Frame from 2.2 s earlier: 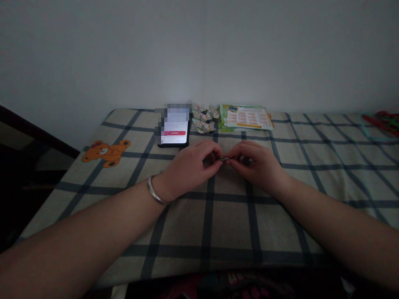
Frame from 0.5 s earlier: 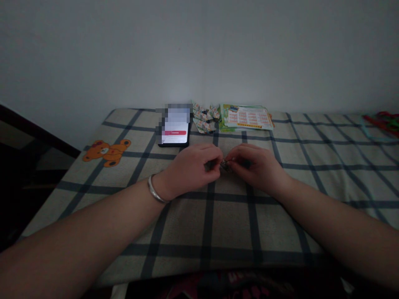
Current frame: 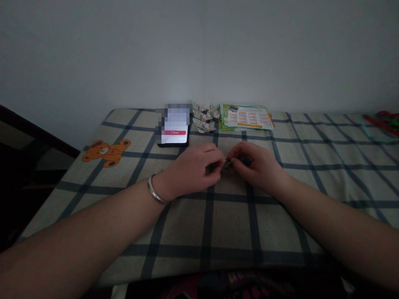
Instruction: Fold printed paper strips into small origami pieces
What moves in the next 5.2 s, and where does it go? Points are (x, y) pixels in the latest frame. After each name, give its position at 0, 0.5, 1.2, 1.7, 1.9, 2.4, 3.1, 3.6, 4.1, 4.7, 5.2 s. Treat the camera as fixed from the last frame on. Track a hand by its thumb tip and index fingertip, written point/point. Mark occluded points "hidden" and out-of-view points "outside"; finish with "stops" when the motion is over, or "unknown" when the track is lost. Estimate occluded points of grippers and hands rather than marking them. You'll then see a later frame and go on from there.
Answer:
right hand: (233, 162)/(231, 161) (234, 160)/(233, 160) (241, 163)/(228, 161) (230, 167)/(228, 166) (230, 167)/(229, 169) (230, 167)/(228, 167) (231, 168)/(234, 166) (230, 167)/(236, 166) (229, 172)/(234, 169) (228, 176)/(231, 165) (228, 165)/(225, 161)

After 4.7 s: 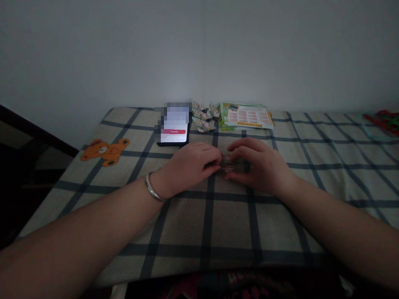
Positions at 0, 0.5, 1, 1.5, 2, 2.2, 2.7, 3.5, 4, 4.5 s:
small folded paper origami piece: (227, 164) (226, 164) (226, 163) (225, 164) (224, 161) (223, 157) (222, 157) (224, 157) (224, 161) (223, 161)
left hand: (219, 167)/(216, 168) (219, 165)/(216, 166) (220, 168)/(216, 168) (218, 168)/(215, 167) (215, 165)/(211, 167) (215, 161)/(209, 164) (222, 165)/(224, 151) (221, 161)/(221, 158) (219, 163)/(219, 164) (219, 164)/(216, 163)
right hand: (228, 175)/(231, 164) (228, 165)/(225, 160) (229, 166)/(228, 167) (228, 166)/(230, 167) (227, 170)/(228, 162) (228, 164)/(228, 161) (229, 162)/(232, 163) (227, 161)/(225, 158) (228, 164)/(230, 166) (228, 164)/(229, 162)

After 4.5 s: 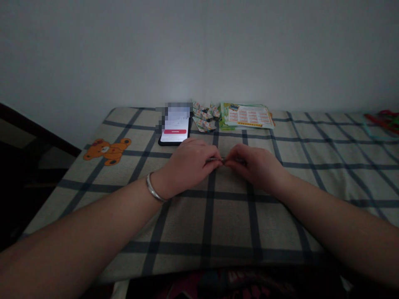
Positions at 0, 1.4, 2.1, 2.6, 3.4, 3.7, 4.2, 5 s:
small folded paper origami piece: (223, 160) (223, 152) (222, 160) (221, 161) (225, 152) (237, 132) (220, 128) (219, 128)
left hand: (220, 163)/(216, 163) (216, 158)/(220, 144) (218, 163)/(218, 161) (213, 162)/(210, 163) (204, 153)/(200, 150) (209, 158)/(205, 157) (211, 160)/(210, 157) (212, 161)/(210, 157)
right hand: (229, 163)/(229, 162) (231, 159)/(227, 148) (227, 163)/(227, 163) (230, 162)/(230, 164) (244, 156)/(241, 155) (252, 139)/(252, 141) (231, 132)/(233, 134) (245, 121)/(243, 121)

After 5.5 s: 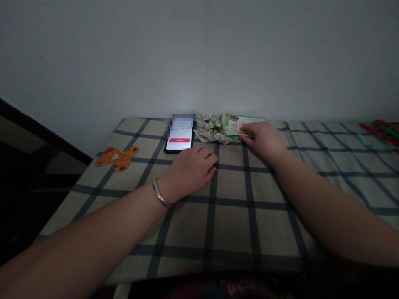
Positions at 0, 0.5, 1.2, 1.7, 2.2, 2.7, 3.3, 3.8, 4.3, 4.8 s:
printed paper leaflet with green border: (243, 125) (243, 127) (243, 128) (242, 128) (242, 127) (236, 141) (229, 148) (230, 143) (225, 151) (233, 163)
left hand: (214, 168)/(213, 165) (214, 168)/(213, 165) (214, 168)/(214, 164) (214, 169)/(214, 165) (213, 168)/(214, 164) (213, 161)/(217, 149) (216, 164)/(220, 162) (215, 161)/(217, 161) (211, 171)/(221, 169) (213, 184)/(224, 183)
right hand: (240, 137)/(240, 130) (249, 128)/(248, 130) (243, 138)/(242, 138) (249, 131)/(250, 133) (250, 132)/(248, 134) (241, 148)/(241, 151) (237, 155)/(236, 157) (244, 146)/(243, 148) (257, 133)/(256, 134) (260, 131)/(258, 131)

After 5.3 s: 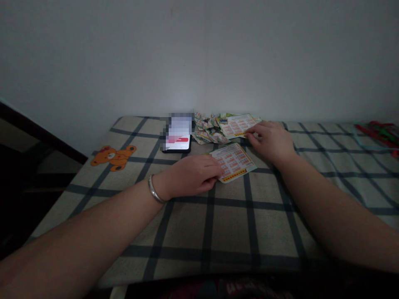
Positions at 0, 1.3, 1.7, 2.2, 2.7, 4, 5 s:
printed paper leaflet with green border: (232, 162) (231, 162) (231, 166) (226, 173) (226, 179) (225, 172) (224, 170)
left hand: (216, 179)/(223, 177) (208, 174)/(212, 173) (214, 182)/(214, 182) (217, 184)/(218, 180) (207, 175)/(216, 170) (213, 181)/(216, 168) (213, 183)/(214, 170)
right hand: (249, 134)/(249, 134) (238, 183)/(234, 186) (248, 186)/(239, 186) (239, 192)/(234, 194) (241, 192)/(236, 196) (231, 164)/(230, 162) (234, 176)/(231, 169)

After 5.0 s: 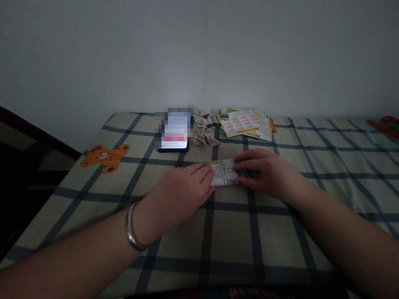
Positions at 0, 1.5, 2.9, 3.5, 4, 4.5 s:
left hand: (212, 187)/(214, 173) (212, 187)/(213, 176) (207, 165)/(209, 150) (208, 166)/(212, 157) (204, 162)/(210, 153) (201, 160)/(210, 152)
right hand: (236, 179)/(233, 172) (234, 166)/(236, 158) (235, 166)/(234, 159) (235, 165)/(234, 156) (234, 166)/(235, 155) (234, 163)/(243, 158)

